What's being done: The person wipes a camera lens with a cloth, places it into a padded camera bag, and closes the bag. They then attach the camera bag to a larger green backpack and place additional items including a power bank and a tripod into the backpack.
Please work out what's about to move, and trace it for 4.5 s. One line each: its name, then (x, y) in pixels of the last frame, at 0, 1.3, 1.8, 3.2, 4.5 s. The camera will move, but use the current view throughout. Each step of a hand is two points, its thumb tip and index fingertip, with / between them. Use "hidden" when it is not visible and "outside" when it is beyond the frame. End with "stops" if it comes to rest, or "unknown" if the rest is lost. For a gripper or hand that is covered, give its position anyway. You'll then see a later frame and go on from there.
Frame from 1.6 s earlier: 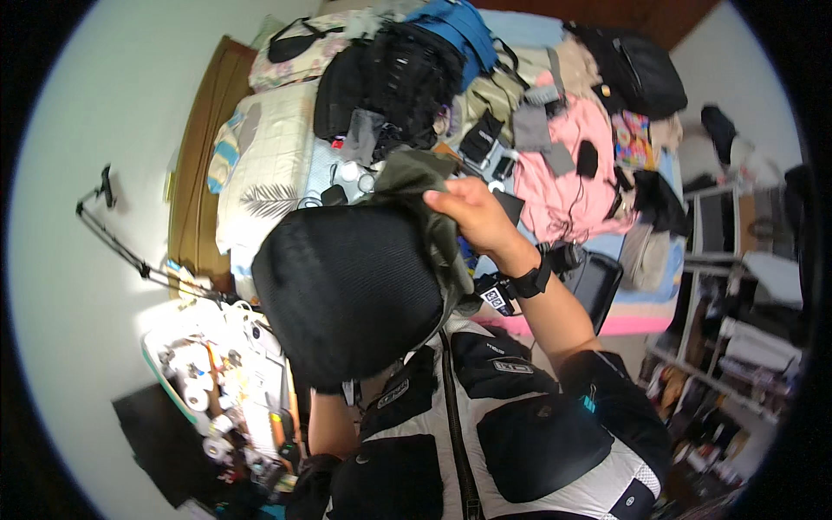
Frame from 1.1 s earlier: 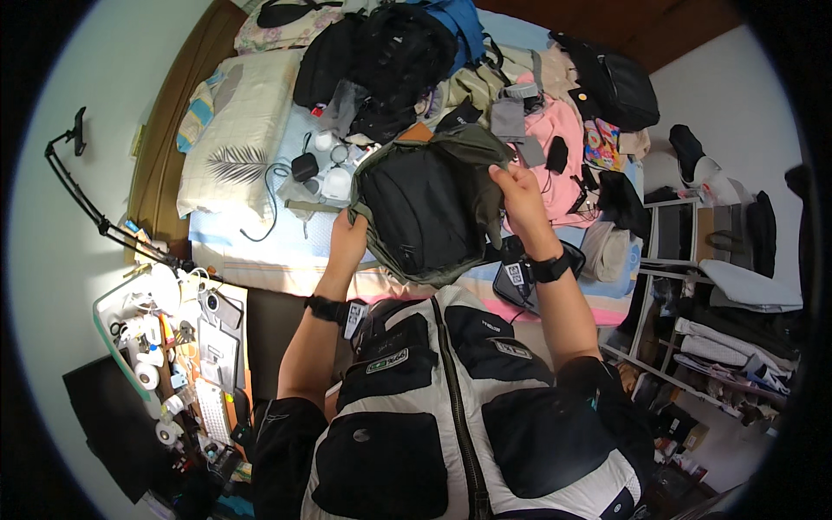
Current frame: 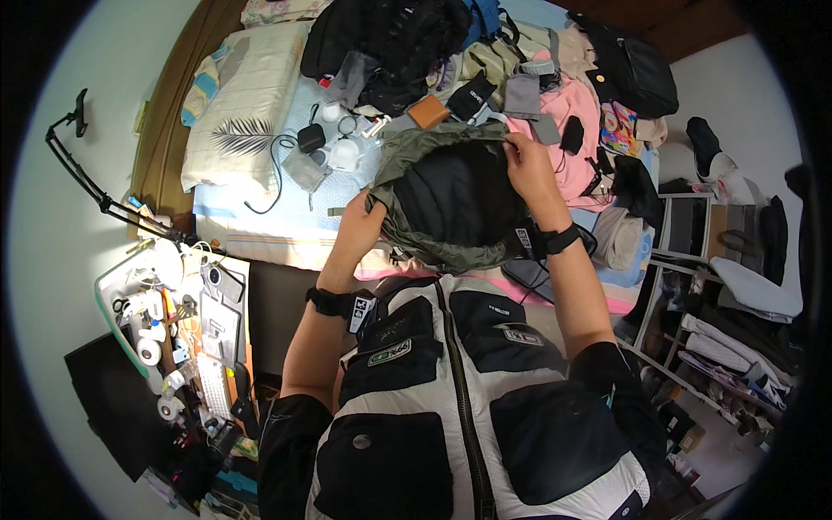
olive green backpack: (442, 195) (442, 184) (448, 177) (463, 191) (411, 223)
black padded camera bag: (455, 195) (474, 194) (448, 185) hidden (416, 252)
black tripod: hidden hidden hidden (574, 216) (514, 297)
left hand: (383, 196)/(390, 200) (406, 203)/(411, 201) (391, 186)/(399, 187) (373, 222)/(373, 219) (368, 257)/(364, 261)
right hand: (505, 148)/(504, 138) (403, 210)/(414, 177) (434, 193)/(449, 173) (498, 172)/(496, 176) (462, 206)/(473, 204)

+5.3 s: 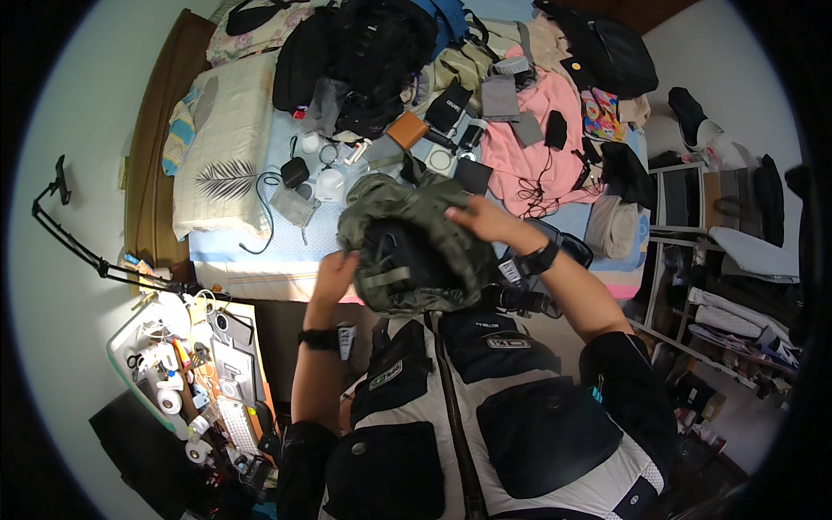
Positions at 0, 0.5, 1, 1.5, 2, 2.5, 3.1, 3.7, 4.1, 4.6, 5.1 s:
olive green backpack: (416, 240) (428, 230) (429, 222) (426, 213) (428, 213) (427, 219) (427, 215) (429, 217) (430, 211) stops
round white diffuser dome: (512, 65) (512, 65) (512, 65) (511, 69) (578, 99) (526, 95) (526, 95) (526, 95) (526, 95) (526, 95) (513, 106)
black LED light with yellow chip: (577, 71) (577, 71) (577, 71) (577, 71) (577, 71) (577, 71) (577, 71) (579, 71) (576, 71) (554, 80) (527, 94)
large gray fabric pouch: (499, 97) (499, 97) (499, 97) (499, 97) (538, 99) (491, 100) (491, 100) (491, 100) (491, 100) (491, 100) (484, 100)
small gray fabric pouch: (526, 129) (526, 129) (526, 129) (526, 129) (517, 123) (504, 116) (504, 116) (504, 116) (504, 116) (504, 116) (491, 116)
black tripod: (523, 300) (524, 291) (529, 283) (525, 276) (524, 276) (520, 277) (526, 268) (526, 268) (531, 263) (530, 258) (529, 255)
left hand: (358, 257)/(356, 263) (408, 228)/(384, 182) (394, 217)/(378, 185) (392, 211)/(376, 178) (390, 207)/(373, 177) (390, 209)/(371, 180) (391, 204)/(373, 175) (391, 203)/(374, 174) (392, 199)/(378, 170) (398, 194)/(379, 166) (395, 193)/(382, 164)
right hand: (445, 216)/(448, 215) (463, 214)/(473, 224) (522, 67)/(525, 82) (523, 68)/(521, 76) (595, 104)/(581, 104) (568, 125)/(567, 123) (586, 115)/(596, 116) (585, 91)/(589, 95) (576, 90)/(578, 97) (566, 113)/(555, 110) (530, 122)/(514, 122)

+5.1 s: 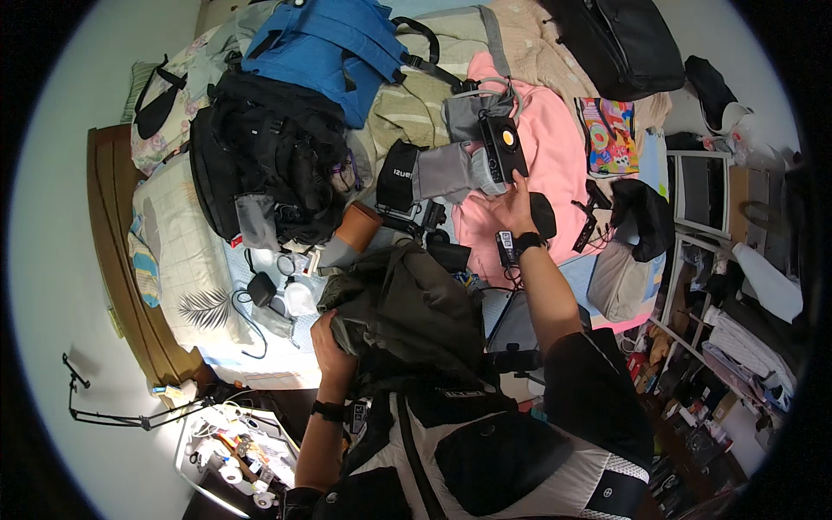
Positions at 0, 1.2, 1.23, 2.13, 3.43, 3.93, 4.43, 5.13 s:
olive green backpack: (406, 316) (415, 332) (415, 332) (415, 332) (421, 332) (406, 334) (397, 331) (400, 350)
round white diffuser dome: (486, 170) (450, 414) (449, 416) (439, 383) (462, 440) (405, 427) (403, 439) (415, 456)
black LED light with yellow chip: (504, 148) (498, 383) (494, 386) (468, 353) (444, 407) (404, 400) (402, 416) (402, 432)
large gray fabric pouch: (445, 170) (416, 324) (415, 326) (298, 246) stops
small gray fabric pouch: (458, 195) (389, 295) (389, 301) (282, 280) stops
black tripod: (514, 360) hidden hidden (530, 390) hidden (516, 412) (508, 411) (510, 427)
left hand: (358, 334)/(333, 311) (381, 388)/(343, 341) (383, 389)/(339, 341) (379, 348)/(353, 320) (373, 360)/(372, 351) (327, 395)/(328, 396) (310, 392)/(312, 391) (320, 408)/(319, 411)
right hand: (515, 170)/(494, 168) (514, 370)/(485, 315) (508, 374)/(479, 321) (469, 349)/(437, 335) (477, 390)/(465, 391) (406, 390)/(404, 393) (403, 424)/(427, 390) (422, 440)/(444, 423)

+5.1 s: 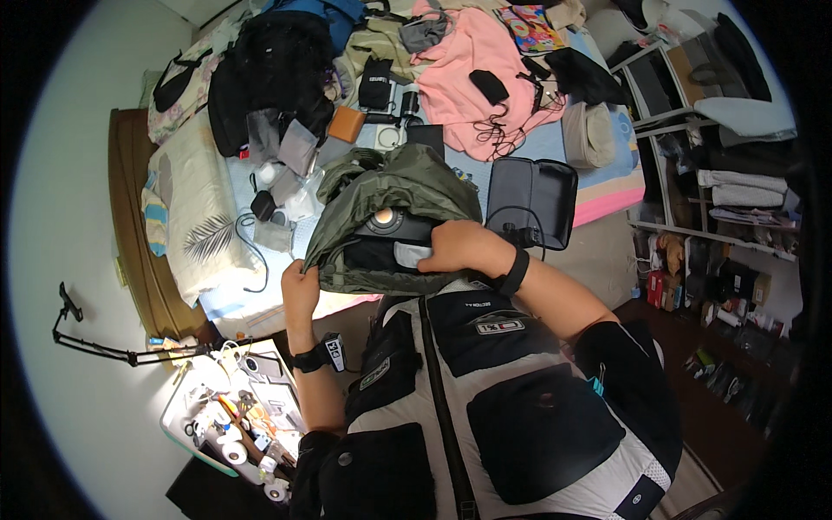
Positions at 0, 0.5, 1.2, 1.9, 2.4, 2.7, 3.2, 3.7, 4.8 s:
olive green backpack: (394, 214) (395, 218) (398, 210) (382, 207) (315, 249) (286, 260) (297, 241) (299, 241) (305, 234)
round white diffuser dome: (412, 255) (413, 257) (429, 248) (408, 251) (347, 291) (303, 296) (302, 275) (309, 276) (314, 265)
black LED light with yellow chip: (394, 226) (395, 224) (413, 216) (364, 215) (290, 276) (261, 278) (265, 255) (273, 254) (279, 245)
black tripod: (520, 237) hidden hidden hidden (440, 175) (385, 214) (374, 235) (382, 224) (389, 211)
left hand: (312, 265)/(312, 274) (323, 264)/(319, 270) (337, 263)/(330, 271) (351, 249)/(355, 252) (305, 316)/(309, 306) (262, 319)/(257, 310) (237, 306)/(247, 300) (242, 318)/(251, 309) (245, 300)/(254, 287)
right hand: (424, 267)/(447, 254) (410, 263)/(425, 244) (459, 209)/(473, 193) (392, 204)/(418, 205) (310, 252)/(324, 239) (273, 258)/(288, 249) (281, 179)/(306, 183) (274, 139)/(295, 154) (346, 318)/(369, 304)

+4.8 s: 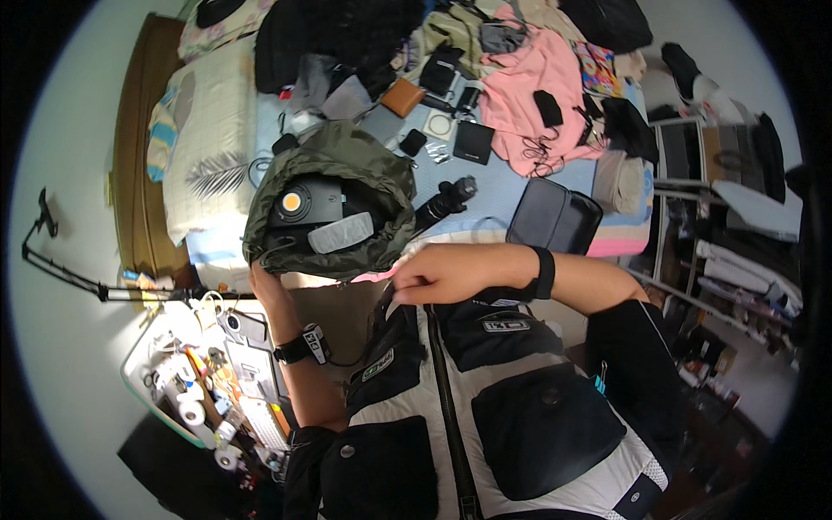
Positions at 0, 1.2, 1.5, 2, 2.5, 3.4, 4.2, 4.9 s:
olive green backpack: (331, 198) (297, 244) (296, 265) (296, 268) (296, 284) (305, 270) (304, 250) (307, 241)
round white diffuser dome: (341, 234) (286, 279) (298, 307) (291, 313) (290, 337) (302, 323) (312, 295) (322, 280)
black LED light with yellow chip: (307, 203) (264, 256) (257, 302) hidden hidden hidden (278, 276) (291, 255)
black handle mount bracket: (590, 120) (590, 120) (587, 118) (599, 121) (598, 147) (552, 195) (545, 211) (551, 210)
black tripod: (445, 201) (377, 220) (375, 263) (374, 274) (374, 305) (391, 288) (394, 248) (403, 231)
left hand: (255, 255)/(267, 243) (239, 325)/(249, 325) (250, 345)/(261, 346) (247, 345)/(257, 346) (251, 358)/(260, 354) (257, 333)/(257, 327) (250, 296)/(234, 294) (258, 283)/(244, 279)
right hand: (401, 304)/(425, 293) (573, 139)/(573, 145) (567, 138)/(568, 145) (586, 144)/(583, 142) (578, 156)/(575, 164) (530, 210)/(528, 206) (528, 222)/(529, 218) (531, 220)/(532, 215)

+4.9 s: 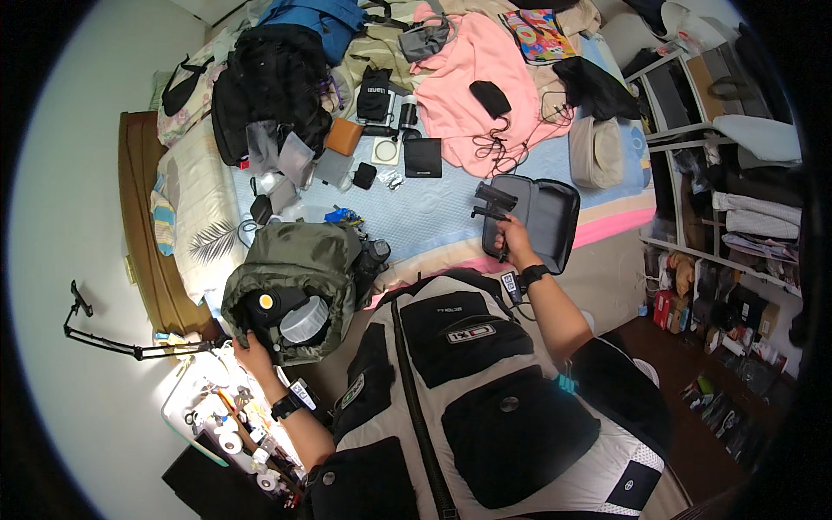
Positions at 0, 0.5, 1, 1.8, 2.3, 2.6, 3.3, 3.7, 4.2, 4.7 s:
olive green backpack: (293, 286) (298, 278) (311, 247) (327, 220) stops
round white diffuser dome: (304, 320) (308, 307) (315, 250) (344, 168) (356, 157) stops
black LED light with yellow chip: (273, 303) (276, 290) (293, 235) hidden hidden hidden hidden hidden hidden hidden
black handle mount bracket: (495, 213) (491, 209) (491, 208) (481, 213) (416, 232) (377, 268) (365, 316) (360, 297) stops
small black pouch: (490, 99) (490, 99) (490, 99) (490, 99) (490, 99) (490, 99) (468, 112) (477, 121) (480, 151) (484, 150)
flat black square box: (422, 157) (422, 157) (422, 157) (422, 157) (422, 157) (422, 157) (422, 157) (422, 157) (417, 166) (439, 188)
black tripod: (369, 263) (375, 252) (385, 215) (392, 184) (397, 165) stops
left hand: (248, 330)/(239, 328) (253, 327)/(237, 323) (268, 318)/(255, 309) (295, 220)/(285, 215) (347, 242)/(338, 227) (381, 259)/(382, 249) (345, 319)/(345, 317) (342, 297)/(343, 297) stops
right hand: (498, 222)/(500, 216) (495, 219)/(495, 213) (496, 218)/(496, 211) (487, 220)/(488, 217) (435, 240)/(427, 235) (407, 272)/(394, 270) (473, 121)/(477, 107) (473, 129)/(464, 134) (419, 169)/(426, 173) (474, 155)/(466, 166)

